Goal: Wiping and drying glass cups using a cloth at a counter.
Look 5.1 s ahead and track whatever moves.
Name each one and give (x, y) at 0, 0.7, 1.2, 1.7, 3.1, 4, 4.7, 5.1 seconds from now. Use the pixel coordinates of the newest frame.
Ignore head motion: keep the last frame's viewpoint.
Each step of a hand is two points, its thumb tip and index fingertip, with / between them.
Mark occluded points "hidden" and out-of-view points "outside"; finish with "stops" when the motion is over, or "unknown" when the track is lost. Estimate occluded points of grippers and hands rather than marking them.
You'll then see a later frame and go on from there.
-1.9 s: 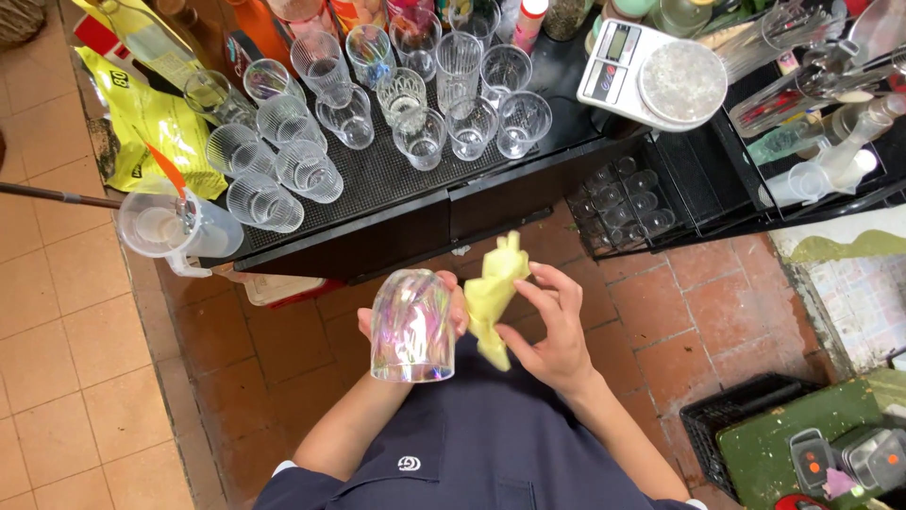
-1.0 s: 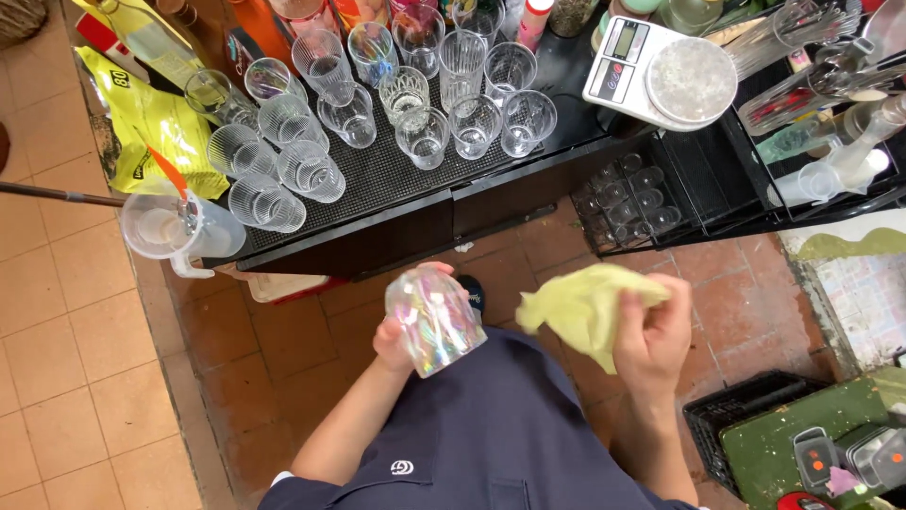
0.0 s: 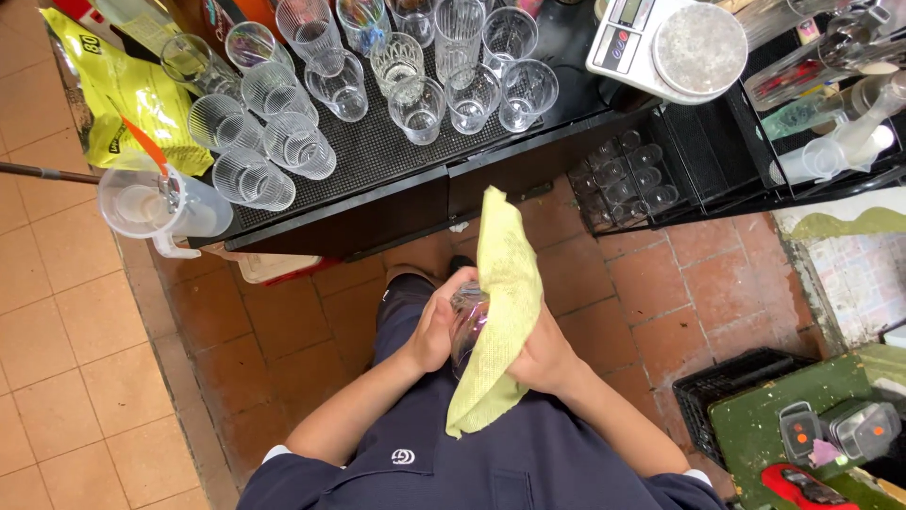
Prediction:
iridescent swirl-ribbed glass: (470, 323) (516, 328) (509, 321) (507, 317) (491, 339) (521, 302) (501, 299) (484, 304)
yellow cloth: (503, 305) (508, 281) (518, 277) (555, 306) (499, 308) (527, 302) (535, 298) (515, 300)
left hand: (446, 306)/(491, 276) (434, 264)/(459, 252) (482, 309)/(504, 268) (515, 357)/(519, 283) (457, 335)/(444, 332) (499, 357)/(509, 348) (466, 283)/(458, 258) (455, 279)/(462, 267)
right hand: (480, 342)/(481, 301) (550, 296)/(509, 287) (533, 316)/(515, 282) (536, 295)/(507, 279) (520, 305)/(486, 282) (531, 271)/(487, 265) (553, 274)/(514, 264) (514, 287)/(506, 258)

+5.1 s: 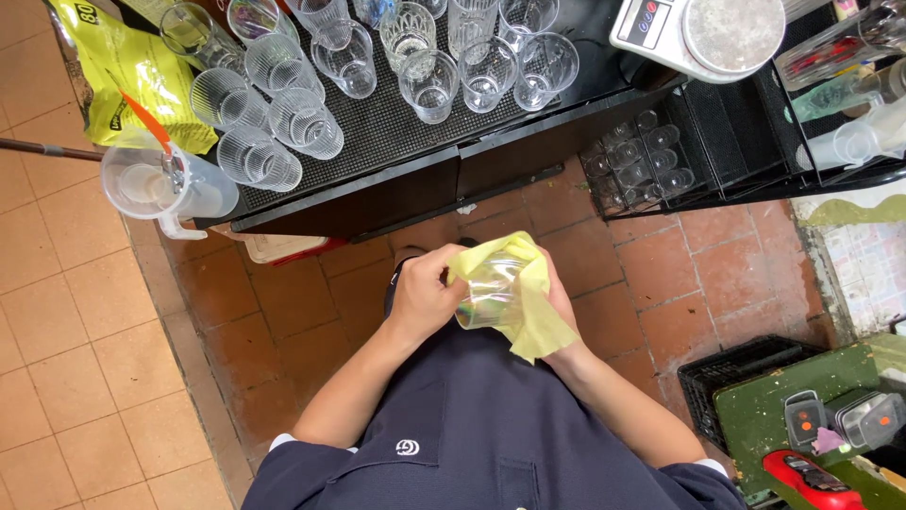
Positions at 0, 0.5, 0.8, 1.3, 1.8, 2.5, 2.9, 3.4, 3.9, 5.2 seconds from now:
iridescent swirl-ribbed glass: (491, 293) (479, 291) (480, 306) (486, 280) (436, 265) (446, 299) (461, 299) (463, 284) (458, 287) (471, 301)
yellow cloth: (524, 290) (513, 296) (506, 299) (510, 281) (429, 242) (467, 275) (475, 318) (485, 312) (499, 299) (512, 297)
left hand: (463, 268)/(470, 255) (448, 273)/(466, 255) (449, 284)/(448, 277) (467, 309)/(458, 246) (409, 277)/(386, 228) (487, 327)/(441, 255) (470, 314)/(469, 264) (450, 305)/(433, 237) (461, 332)/(440, 244) (468, 348)/(470, 268)
right hand: (523, 277)/(515, 246) (514, 293)/(501, 273) (529, 291)/(499, 274) (531, 284)/(501, 253) (496, 265)/(478, 249) (465, 317)/(448, 282) (466, 342)/(456, 325) (469, 329)/(453, 297) (476, 317)/(467, 274) (524, 270)/(492, 266)

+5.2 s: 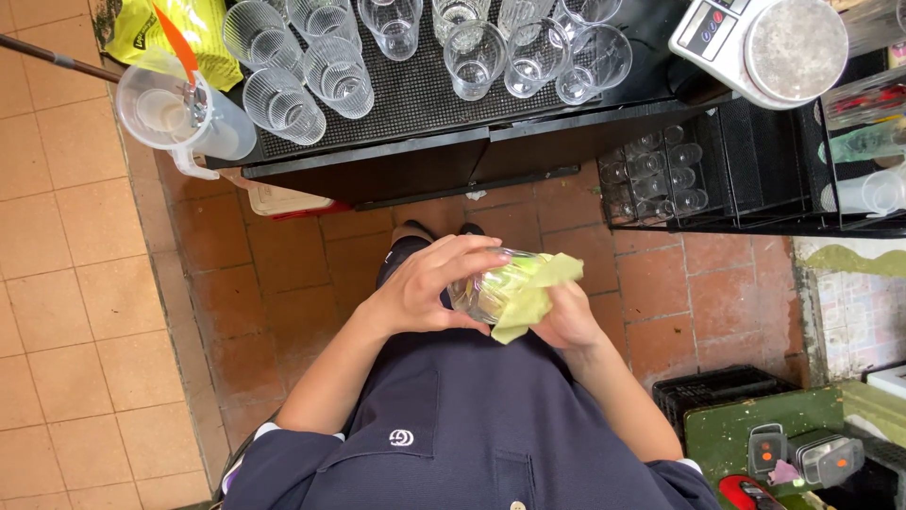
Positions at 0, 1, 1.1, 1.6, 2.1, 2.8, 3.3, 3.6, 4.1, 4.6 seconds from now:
iridescent swirl-ribbed glass: (491, 288) (487, 274) (484, 269) (496, 278) (483, 311) (478, 271) (492, 310) (496, 328) (472, 304) (467, 261)
yellow cloth: (528, 289) (533, 295) (540, 292) (558, 247) (515, 273) (534, 256) (531, 277) (536, 259) (512, 278) (500, 243)
left hand: (487, 335)/(503, 255) (498, 330)/(500, 228) (494, 323)/(490, 222) (510, 331)/(502, 234) (504, 342)/(516, 283) (500, 298)/(498, 237) (501, 345)/(502, 268) (494, 365)/(517, 296) (483, 339)/(491, 272) (457, 249)/(467, 230)
right hand: (545, 264)/(511, 254) (559, 266)/(521, 264) (570, 268)/(539, 264) (545, 309)/(541, 243) (500, 331)/(486, 307) (498, 309)/(502, 274) (523, 292)/(519, 239) (542, 250)/(534, 234) (495, 320)/(491, 251) (464, 305)/(484, 230)

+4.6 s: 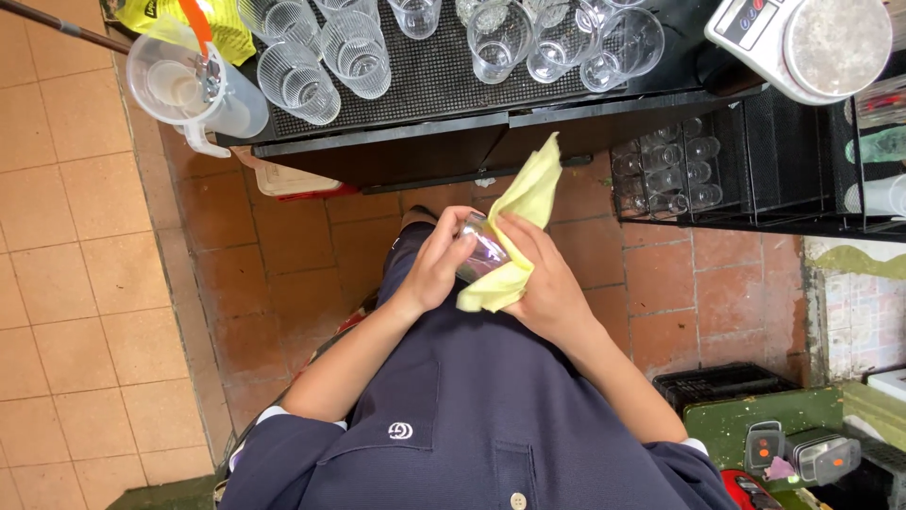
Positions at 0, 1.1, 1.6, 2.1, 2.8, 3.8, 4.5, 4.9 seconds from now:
iridescent swirl-ribbed glass: (481, 251) (491, 283) (505, 308) (495, 288) (497, 242) (493, 268) (509, 313) (506, 292)
yellow cloth: (517, 234) (526, 292) (539, 318) (566, 322) (528, 313) (608, 239) (530, 307) (522, 298)
left hand: (472, 238)/(481, 220) (500, 311)/(497, 238) (503, 349)/(514, 270) (496, 349)/(493, 232) (497, 288)/(485, 187) (489, 316)/(474, 206) (496, 341)/(537, 280) (495, 315)/(509, 248)
right hand: (476, 295)/(500, 221) (535, 308)/(503, 255) (555, 261)/(501, 272) (540, 254)/(504, 255) (500, 309)/(503, 251) (576, 236)/(585, 206) (521, 328)/(493, 313) (520, 315)/(496, 290)

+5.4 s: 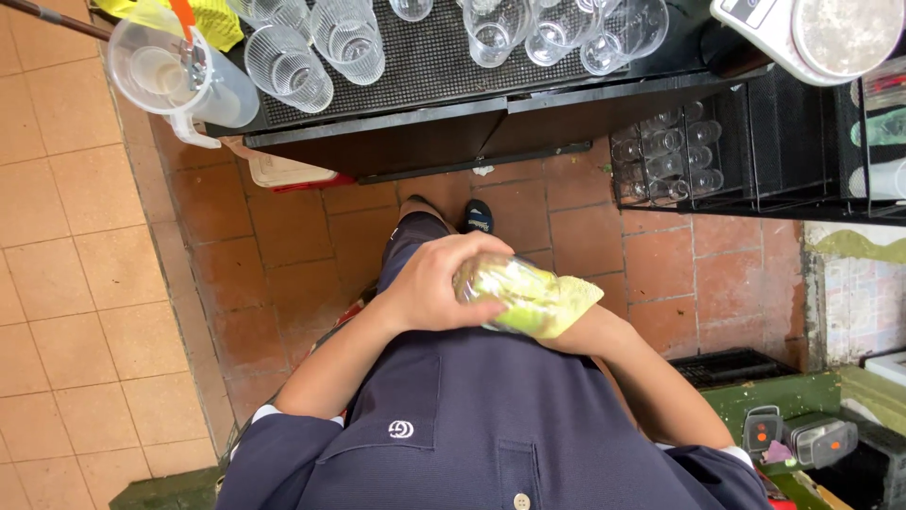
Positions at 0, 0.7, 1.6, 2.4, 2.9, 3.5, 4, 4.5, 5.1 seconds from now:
iridescent swirl-ribbed glass: (505, 295) (504, 303) (532, 270) (536, 273) (511, 268) (499, 262) (486, 236) (501, 273) (503, 247)
yellow cloth: (537, 299) (512, 302) (539, 284) (526, 281) (520, 286) (509, 274) (550, 287) (560, 296) (552, 289)
left hand: (502, 305)/(504, 254) (494, 348)/(511, 282) (525, 277)/(526, 227) (513, 319)/(522, 231) (490, 278)/(507, 227) (480, 268)/(492, 218) (469, 246)/(471, 196) (503, 322)/(481, 246) (482, 296)/(485, 202)
right hand: (512, 317)/(495, 295) (524, 281)/(488, 274) (507, 299)/(497, 260) (543, 259)/(511, 254) (493, 300)/(476, 269) (509, 299)/(489, 270) (501, 296)/(503, 258) (533, 299)/(516, 273) (522, 294)/(503, 266)

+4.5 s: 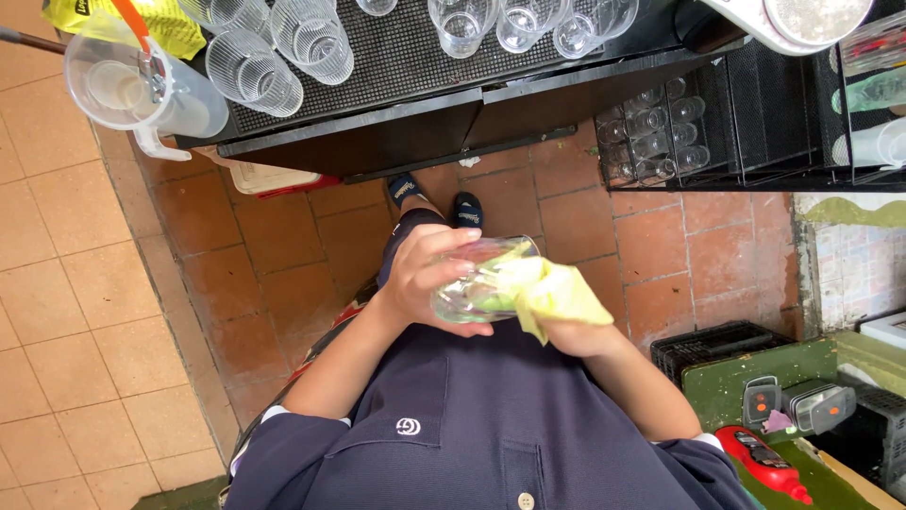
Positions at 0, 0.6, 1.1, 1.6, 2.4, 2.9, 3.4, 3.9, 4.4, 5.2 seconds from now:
iridescent swirl-ribbed glass: (486, 280) (488, 253) (493, 258) (491, 243) (492, 202) (427, 109) (394, 40) outside outside outside
yellow cloth: (552, 293) (543, 287) (550, 269) (556, 273) (537, 256) (563, 180) (579, 145) (571, 140) (572, 159) (610, 136)
plain clear cup: (462, 23) (462, 23) (462, 23) (462, 23) (462, 23) (462, 23) (462, 23) (462, 23) (462, 23) (462, 84)
left hand: (495, 325)/(466, 251) (472, 300)/(470, 204) (476, 288)/(470, 234) (475, 271)/(480, 200) (490, 236)/(498, 175) (402, 156)/(438, 129) (430, 91)/(377, 52) (433, 41)/outside (466, 53)/(458, 1) (446, 63)/(445, 57)
right hand: (525, 297)/(507, 272) (514, 294)/(493, 266) (534, 279)/(513, 260) (520, 293)/(512, 254) (508, 281)/(488, 243) (548, 199)/(543, 188) (543, 143)/(558, 123) (568, 151)/(558, 131) (573, 160)/(562, 140) (569, 160)/(578, 125)

